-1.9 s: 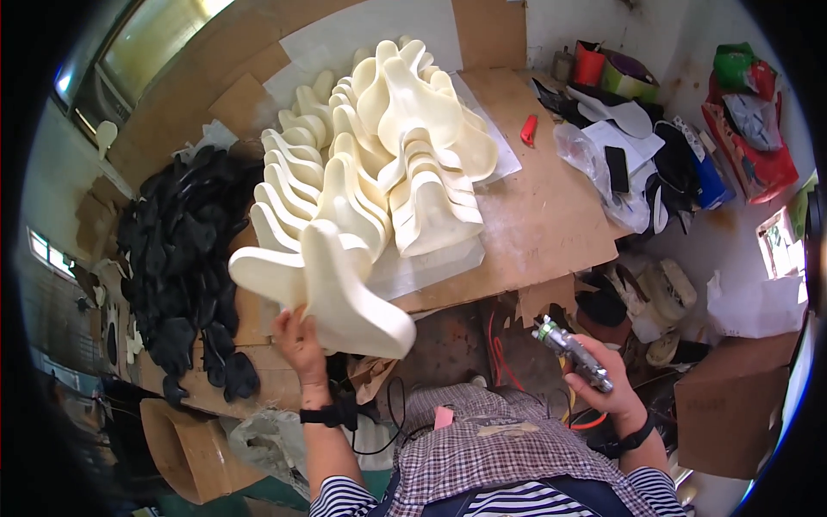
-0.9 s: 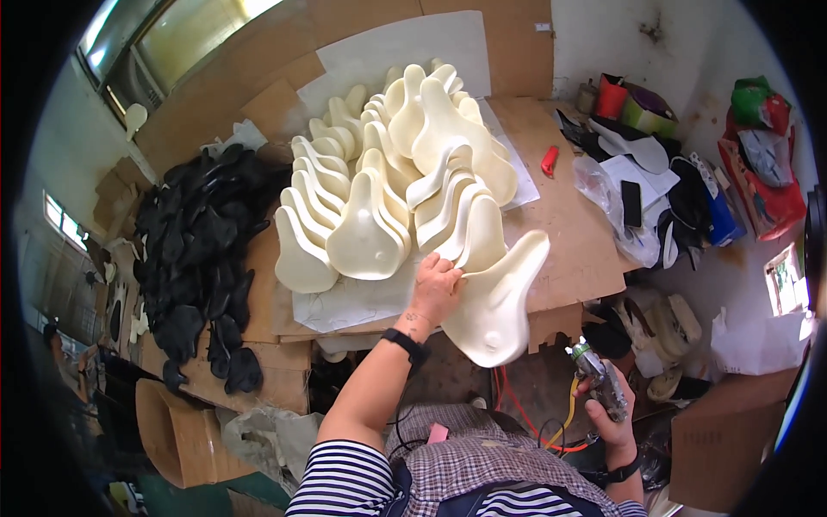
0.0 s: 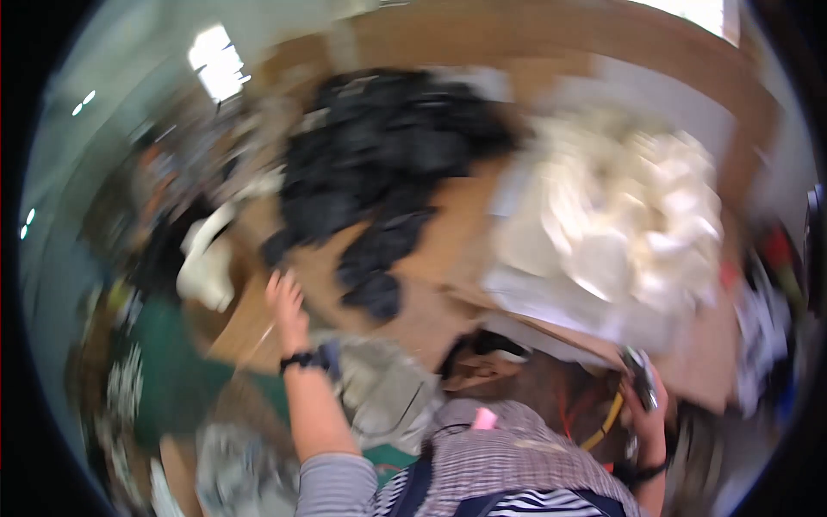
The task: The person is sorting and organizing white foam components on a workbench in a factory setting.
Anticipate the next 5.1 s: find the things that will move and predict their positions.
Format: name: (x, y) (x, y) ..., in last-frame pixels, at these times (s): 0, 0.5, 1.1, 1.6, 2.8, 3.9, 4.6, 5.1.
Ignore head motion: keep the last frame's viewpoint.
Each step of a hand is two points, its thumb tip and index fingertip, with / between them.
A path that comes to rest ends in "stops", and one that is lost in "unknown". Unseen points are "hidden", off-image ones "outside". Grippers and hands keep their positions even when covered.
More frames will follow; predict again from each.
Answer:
metal spray gun: (640, 379) (680, 420) (689, 408) (692, 406) (698, 417) (744, 384) (740, 366) (696, 389)
bunch of white foam saddles: (605, 245) (589, 243) (661, 262) (602, 241) (649, 269) (667, 277) (639, 224) (687, 271)
left hand: (282, 291)/(272, 289) (593, 280)/(594, 266) (630, 250)/(619, 250) (577, 237)/(571, 238) (613, 271)/(608, 223) (627, 277)/(629, 249) (605, 232)/(609, 220) (658, 272)/(660, 255)
right hand: (623, 372)/(635, 345) (663, 434)/(684, 410) (677, 423)/(692, 397) (683, 422)/(698, 396) (690, 432)/(703, 404) (738, 398)/(742, 375) (731, 376)/(736, 355) (688, 398)/(693, 380)

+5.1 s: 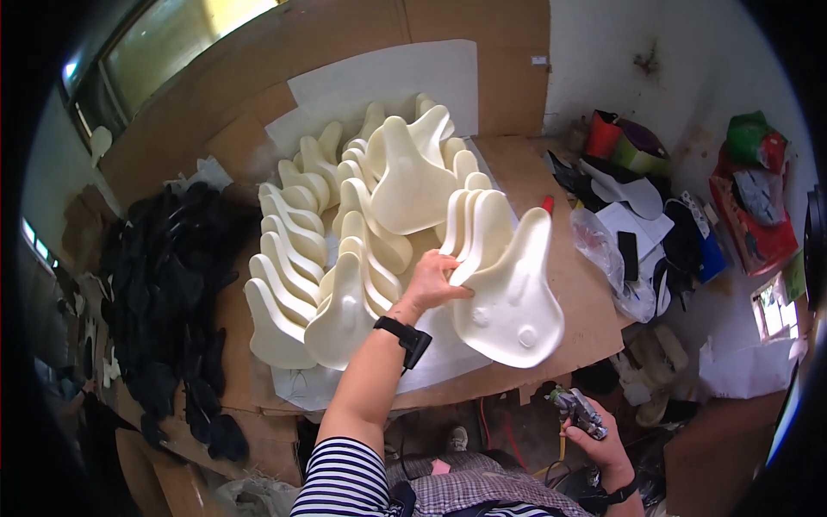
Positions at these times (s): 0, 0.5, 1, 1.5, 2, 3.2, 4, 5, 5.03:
metal spray gun: (579, 412) (478, 386) (415, 409) (438, 511) outside (574, 409) (647, 334) (623, 363) (626, 363)
bunch of white foam saddles: (504, 284) (176, 350) (114, 474) hidden hidden hidden hidden hidden hidden
bunch of white foam saddles: (346, 319) (346, 319) (346, 319) (346, 319) (349, 329) (370, 304) (435, 179) (421, 124) (423, 122)
left hand: (468, 297)/(466, 272) (190, 394)/(180, 369) (189, 455)/(198, 451) (253, 357)/(254, 350) (339, 322)/(335, 309) (354, 318)/(350, 290) (407, 207)/(409, 193) (393, 137)/(396, 133) (395, 138)/(398, 136)
right hand: (568, 432)/(573, 399) (472, 404)/(471, 377) (413, 429)/(408, 395) outside/(443, 489) outside/(470, 512) (554, 442)/(583, 377) (645, 370)/(642, 307) (613, 390)/(618, 351) (612, 390)/(617, 351)

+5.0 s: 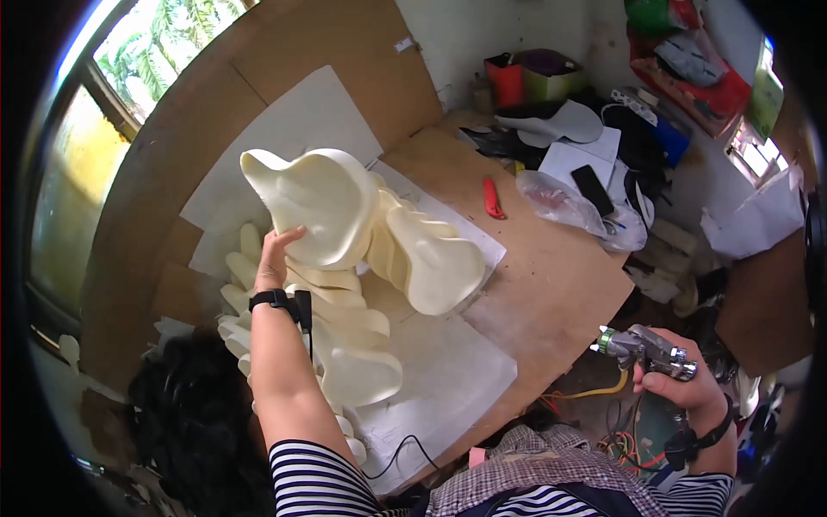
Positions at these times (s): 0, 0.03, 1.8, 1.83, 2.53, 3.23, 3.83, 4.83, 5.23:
metal spray gun: (645, 352) (648, 349) (535, 276) (537, 273) (481, 430) outside outside outside outside
bunch of white foam saddles: (317, 207) (318, 203) (459, 246) (462, 247) (331, 361) hidden hidden hidden hidden
bunch of white foam saddles: (316, 452) (316, 452) (316, 452) (316, 452) (316, 452) (316, 452) (316, 452) (257, 483) (312, 427)
left hand: (300, 227)/(303, 217) (303, 226)/(307, 218) (419, 289)/(426, 291) (418, 285)/(427, 290) (366, 381)/(391, 345) unknown
right hand: (645, 387)/(634, 338) (644, 387)/(634, 337) (533, 292)/(529, 262) (534, 292)/(530, 262) (479, 454)/(463, 405) outside outside outside outside

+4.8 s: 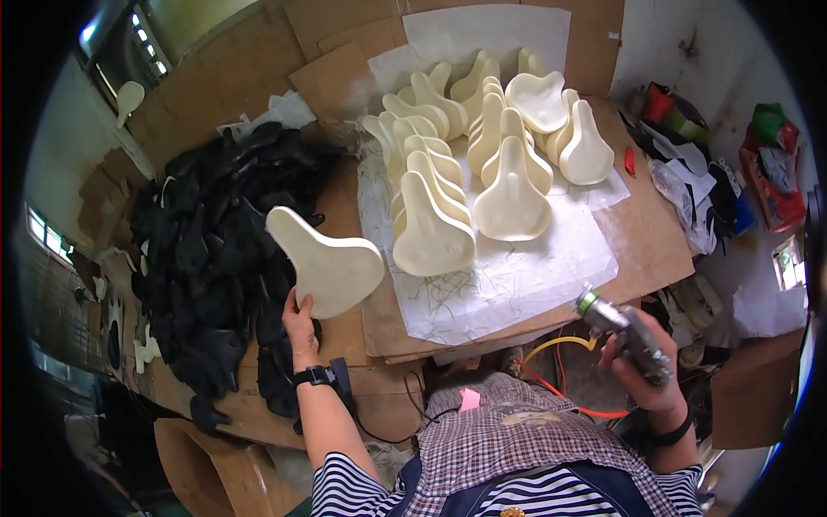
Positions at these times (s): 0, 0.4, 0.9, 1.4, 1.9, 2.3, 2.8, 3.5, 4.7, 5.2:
metal spray gun: (625, 335) (654, 331) (686, 288) (702, 250) (686, 251) (679, 229) (665, 247) (648, 263) (588, 291) (645, 266)
bunch of white foam saddles: (329, 266) (436, 232) (445, 242) (496, 214) (530, 211) (422, 197) (546, 173) (571, 157) hidden hidden
left hand: (310, 294)/(300, 284) (406, 249)/(396, 233) (411, 270)/(411, 234) (458, 248)/(452, 222) (494, 242)/(485, 214) (401, 252)/(378, 226) (514, 198)/(517, 165) (554, 179)/(546, 160) (326, 358)/(324, 357) (499, 73)/(491, 69)
right hand: (610, 363)/(617, 313) (643, 352)/(652, 313) (679, 306)/(683, 276) (698, 260)/(696, 241) (687, 268)/(680, 240) (671, 252)/(676, 212) (659, 265)/(660, 236) (642, 276)/(644, 253) (589, 314)/(581, 281) (639, 276)/(641, 257)

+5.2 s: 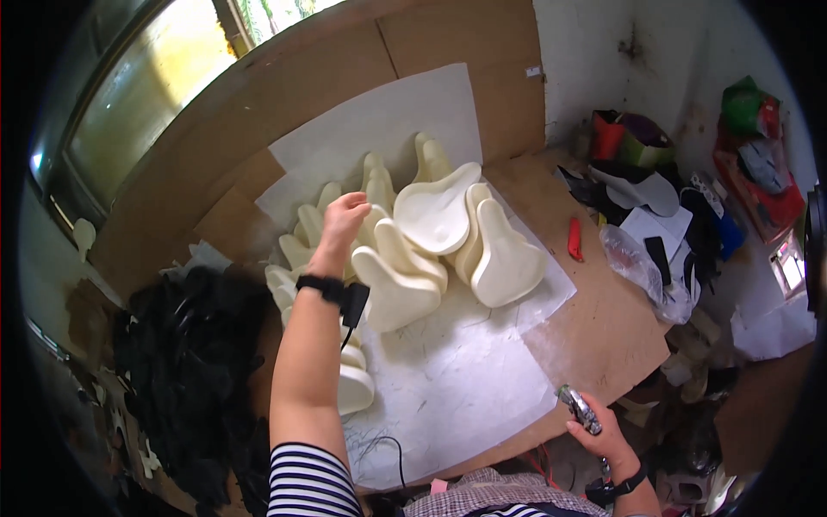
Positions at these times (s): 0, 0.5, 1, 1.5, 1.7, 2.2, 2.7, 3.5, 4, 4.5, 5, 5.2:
metal spray gun: (580, 410) (602, 375) (602, 417) (568, 477) (555, 475) (559, 436) (604, 444) (627, 389) (607, 392) (553, 428) (481, 502) (453, 507)
bunch of white foam saddles: (434, 212) (442, 210) (393, 269) (410, 348) (393, 351) (295, 357) (388, 286) (408, 292) (397, 278) (441, 298) (233, 415) (219, 457)
left hand: (369, 205)/(364, 196) (411, 194)/(411, 183) (359, 301)/(346, 283) (384, 371)/(380, 354) (372, 375)/(365, 360) (299, 391)/(287, 372) (373, 311)/(361, 298) (394, 303)/(379, 282) (376, 291)/(368, 285) (424, 322)/(400, 300) (233, 442)/(218, 417) (221, 477)/(207, 460)
right hand: (569, 426)/(577, 397) (592, 390)/(598, 364) (592, 450)/(595, 396) (557, 505)/(565, 457) (542, 502)/(548, 457) (536, 468)/(547, 416) (590, 475)/(602, 421) (619, 409)/(625, 375) (599, 414)/(603, 377) (543, 459)/(549, 408) outside/(472, 487) outside/(447, 486)

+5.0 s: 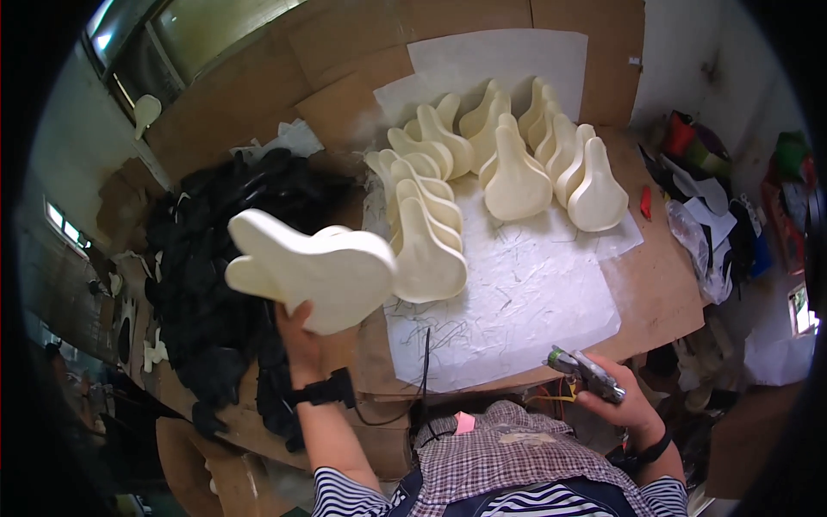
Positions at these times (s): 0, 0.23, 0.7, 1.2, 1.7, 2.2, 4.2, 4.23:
metal spray gun: (588, 375) (590, 353) (614, 362) (646, 303) (656, 280) (648, 291) (418, 362) (414, 366)
bunch of white foam saddles: (320, 273) (269, 332) (395, 276) (454, 280) (507, 220) (540, 178) (179, 488) (179, 488)
left hand: (309, 305)/(291, 280) (264, 357)/(248, 338) (371, 297)/(368, 271) (426, 289)/(427, 259) (479, 227)/(479, 195) (516, 183)/(510, 175) (334, 474)/(334, 472) (337, 481)/(337, 479)
right hand: (578, 399)/(580, 359) (572, 387)/(582, 335) (599, 381)/(613, 340) (639, 317)/(642, 289) (652, 293)/(652, 271) (642, 299)/(641, 284) (424, 376)/(434, 369) (422, 378)/(431, 372)

